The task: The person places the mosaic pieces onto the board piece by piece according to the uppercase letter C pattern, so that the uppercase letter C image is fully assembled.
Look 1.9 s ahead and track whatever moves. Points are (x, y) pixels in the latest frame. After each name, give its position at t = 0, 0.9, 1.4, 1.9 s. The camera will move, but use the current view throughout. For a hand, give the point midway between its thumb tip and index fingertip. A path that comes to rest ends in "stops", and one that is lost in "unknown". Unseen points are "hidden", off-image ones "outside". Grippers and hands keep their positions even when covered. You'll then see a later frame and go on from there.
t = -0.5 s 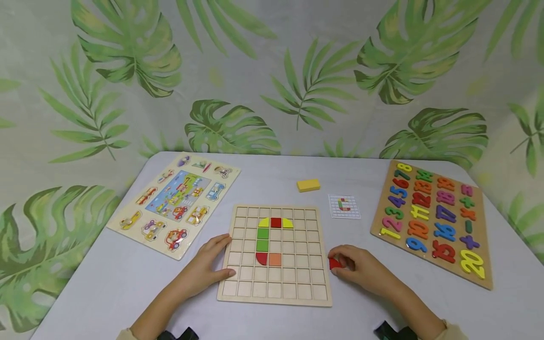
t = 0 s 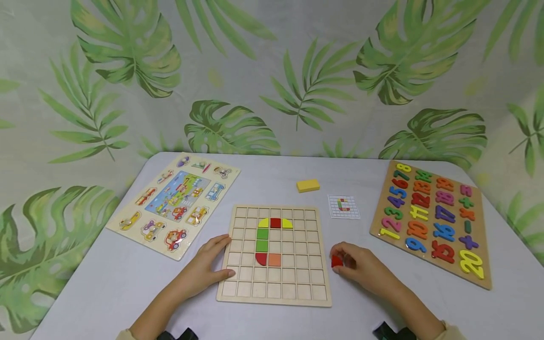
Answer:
red quarter-circle mosaic piece: (337, 262) (299, 253) (291, 256) hidden
right hand: (333, 261) (301, 250) (291, 256) unknown

